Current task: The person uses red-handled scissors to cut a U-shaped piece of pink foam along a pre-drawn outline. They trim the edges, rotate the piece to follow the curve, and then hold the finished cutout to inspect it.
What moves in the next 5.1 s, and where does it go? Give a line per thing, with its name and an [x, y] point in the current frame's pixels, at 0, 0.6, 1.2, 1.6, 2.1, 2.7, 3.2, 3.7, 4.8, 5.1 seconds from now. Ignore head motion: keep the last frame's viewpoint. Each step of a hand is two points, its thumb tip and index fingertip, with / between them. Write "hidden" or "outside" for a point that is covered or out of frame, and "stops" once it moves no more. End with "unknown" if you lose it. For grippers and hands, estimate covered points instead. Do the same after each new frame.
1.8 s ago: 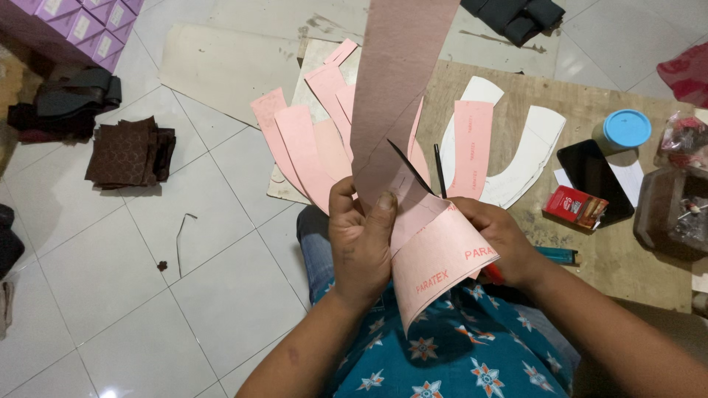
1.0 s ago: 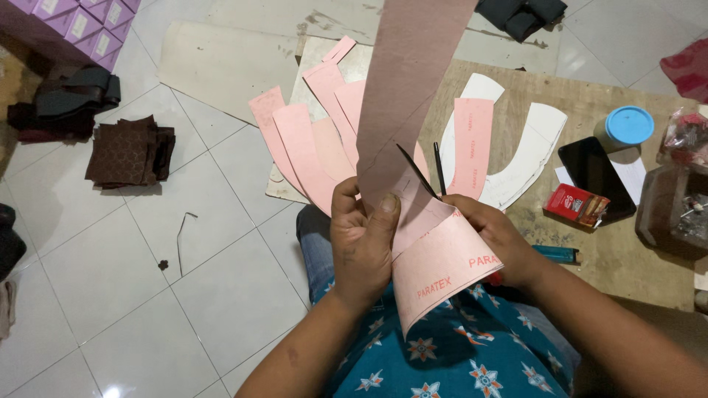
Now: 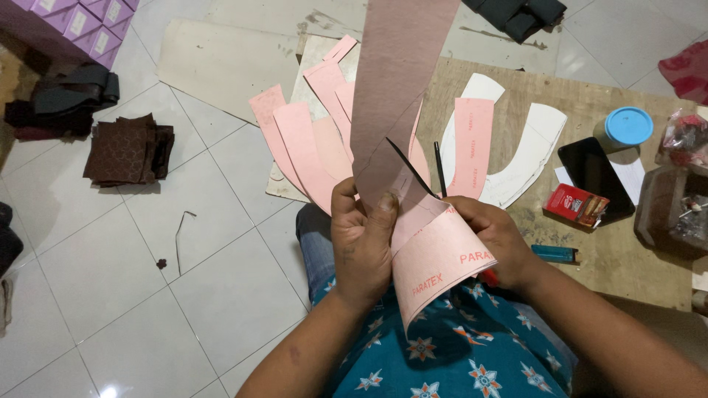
red-handled scissors: [440, 200] [441, 200] [475, 155] [563, 117] [464, 124] [439, 192] [439, 191] [437, 198] [555, 137] [611, 128]
U-shaped pink foam cutout: [408, 216] [411, 215] [399, 198] [362, 187] [396, 210] [376, 165] [374, 163] [376, 163] [422, 181] [349, 103]
left hand: [389, 200]/[382, 180] [392, 201]/[385, 180] [378, 188]/[368, 168] [337, 186]/[311, 153] [366, 194]/[367, 158] [358, 160]/[354, 153] [366, 164]/[359, 174] [370, 165]/[361, 179] [410, 198]/[406, 161] [341, 137]/[342, 136]
right hand: [439, 243]/[426, 215] [438, 238]/[423, 212] [476, 178]/[457, 174] [519, 176]/[524, 127] [457, 155]/[457, 130] [444, 214]/[443, 215] [445, 198]/[437, 223] [446, 208]/[435, 224] [497, 144]/[498, 137] [551, 123]/[567, 120]

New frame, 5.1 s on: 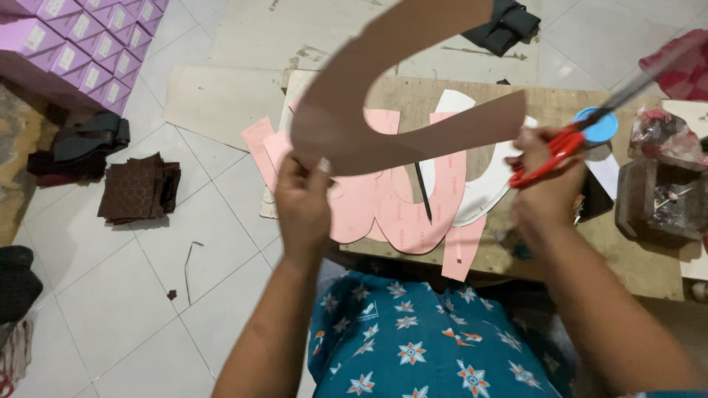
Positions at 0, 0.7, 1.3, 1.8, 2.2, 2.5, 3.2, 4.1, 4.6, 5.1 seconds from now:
red-handled scissors: [577, 128] [513, 129] [496, 130] [495, 123] [494, 123] [507, 124] [503, 124] [447, 182] [414, 207] [409, 206]
U-shaped pink foam cutout: [331, 127] [403, 83] [391, 115] [399, 129] [366, 152] [408, 196] [407, 200] [381, 173] [357, 178] [359, 180]
left hand: [325, 158]/[327, 157] [357, 104]/[358, 94] [365, 130]/[371, 113] [374, 129]/[381, 120] [365, 160]/[356, 151] [400, 207]/[398, 187] [382, 187]/[383, 172] [354, 172]/[355, 164] [360, 176]/[362, 170] [361, 178]/[364, 175]
right hand: [522, 128]/[536, 125] [466, 153]/[467, 137] [459, 166]/[470, 139] [454, 167]/[456, 154] [449, 148]/[466, 134] [457, 132]/[459, 120] [459, 138]/[457, 121] [430, 207]/[433, 191] [406, 230]/[426, 241] [403, 226]/[435, 243]

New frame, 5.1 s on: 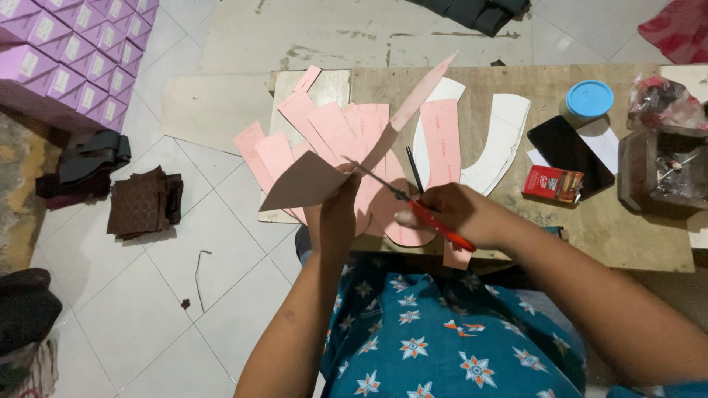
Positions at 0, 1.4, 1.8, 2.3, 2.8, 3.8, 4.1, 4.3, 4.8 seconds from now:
red-handled scissors: [406, 199] [511, 127] [444, 181] [432, 183] [432, 180] [426, 190] [421, 195] stops
U-shaped pink foam cutout: [353, 177] [405, 186] [352, 174] [356, 177] stops
left hand: [355, 175]/[357, 171] [396, 209]/[401, 184] [359, 186]/[365, 183] [360, 189]/[364, 190] [362, 191]/[365, 177] [366, 192]/[371, 190] [366, 192]/[370, 188] [367, 190]/[373, 189] [361, 189]/[369, 191]
right hand: [400, 219]/[435, 233] [461, 146]/[464, 138] [441, 204]/[444, 203] [428, 200]/[435, 212] [429, 195]/[434, 206] [423, 205]/[435, 221] [429, 194]/[422, 232] [436, 188]/[413, 235] [439, 185]/[419, 238]

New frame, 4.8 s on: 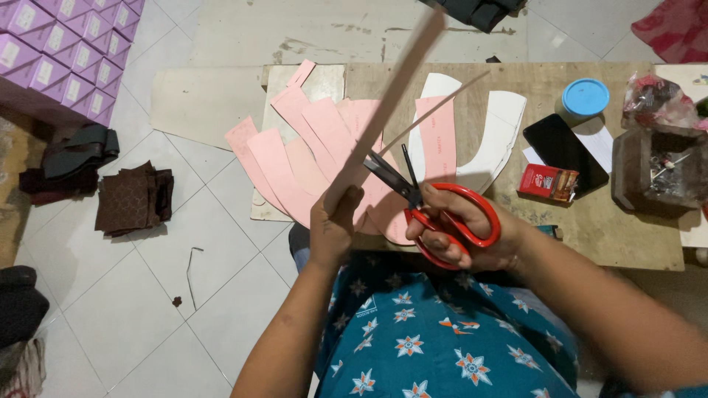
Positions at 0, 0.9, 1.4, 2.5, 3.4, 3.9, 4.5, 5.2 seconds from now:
red-handled scissors: [417, 197] [440, 163] [469, 154] [391, 205] [402, 169] [408, 205] [462, 134] [426, 178]
U-shaped pink foam cutout: [350, 179] [353, 194] [381, 210] [318, 223] [326, 223] [340, 211] [380, 189] [350, 185]
left hand: [356, 187]/[363, 188] [358, 199]/[356, 184] [344, 182]/[346, 166] [330, 176]/[349, 156] [339, 179]/[354, 162] [326, 170]/[344, 152] [372, 199]/[380, 192] [354, 190]/[356, 171]
right hand: [434, 183]/[414, 236] [426, 182]/[426, 187] [440, 177]/[443, 165] [390, 222]/[416, 221] [394, 195]/[432, 195] [417, 207]/[410, 238] [437, 156]/[444, 148] [426, 196]/[439, 187]

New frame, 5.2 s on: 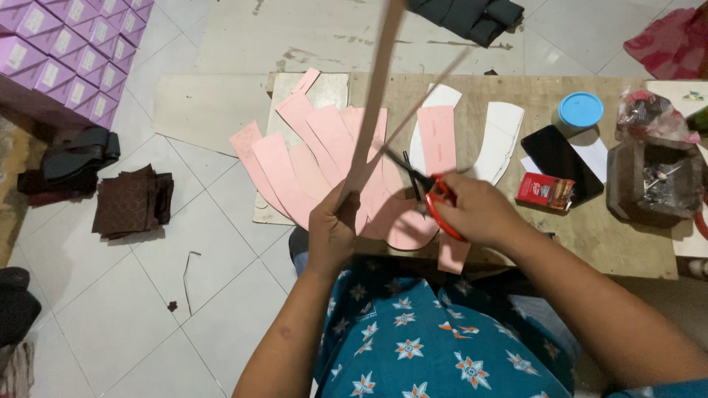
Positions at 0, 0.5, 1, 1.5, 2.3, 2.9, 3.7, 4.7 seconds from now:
red-handled scissors: [426, 185] [421, 198] [416, 203] [483, 142] [465, 151] [498, 154] [502, 108] [467, 158]
U-shaped pink foam cutout: [352, 190] [360, 189] [350, 186] [391, 215] [403, 224] [379, 161] [305, 181] [385, 76]
left hand: [355, 196]/[358, 177] [358, 197]/[363, 177] [356, 189]/[364, 182] [382, 221]/[388, 209] [373, 185]/[376, 173] [334, 134]/[336, 123] [347, 129]/[365, 113] [340, 121]/[343, 107]
right hand: [426, 203]/[439, 194] [422, 213]/[437, 229] [438, 189]/[414, 241] [444, 165]/[452, 158] [434, 170]/[449, 155] [488, 146]/[474, 147] [489, 98]/[466, 107] [432, 173]/[441, 164]

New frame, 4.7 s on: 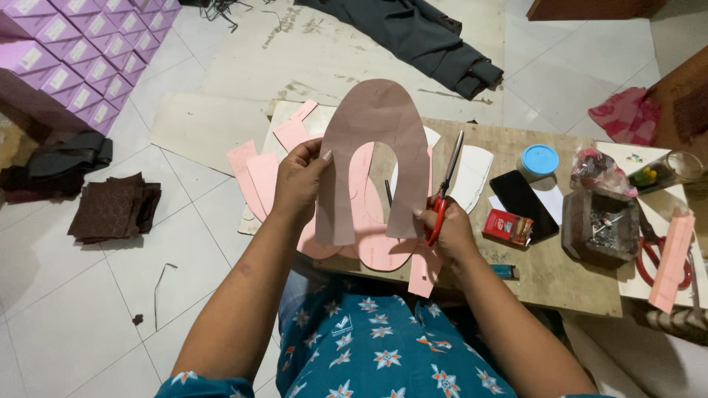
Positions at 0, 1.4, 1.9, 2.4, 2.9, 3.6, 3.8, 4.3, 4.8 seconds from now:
red-handled scissors: [442, 192] [444, 207] [448, 190] [445, 198] [445, 196] [439, 201] [439, 201] [437, 204] [445, 210]
U-shaped pink foam cutout: [375, 113] [326, 144] [371, 204] [387, 227] [380, 228] [355, 195] [355, 198] [355, 199] [335, 183]
left hand: [331, 147]/[335, 136] [300, 146]/[304, 134] [373, 217]/[374, 200] [369, 209]/[374, 200] [358, 206]/[364, 200] [341, 181]/[345, 166] [340, 183]/[346, 174] [341, 183]/[344, 170] [318, 170]/[321, 158]
right hand: [411, 203]/[419, 195] [432, 203]/[424, 212] [419, 205]/[425, 195] [413, 214]/[427, 209] [420, 205]/[424, 201] [425, 217]/[440, 218] [423, 217]/[442, 220] [427, 221]/[448, 215] [437, 228]/[459, 229]

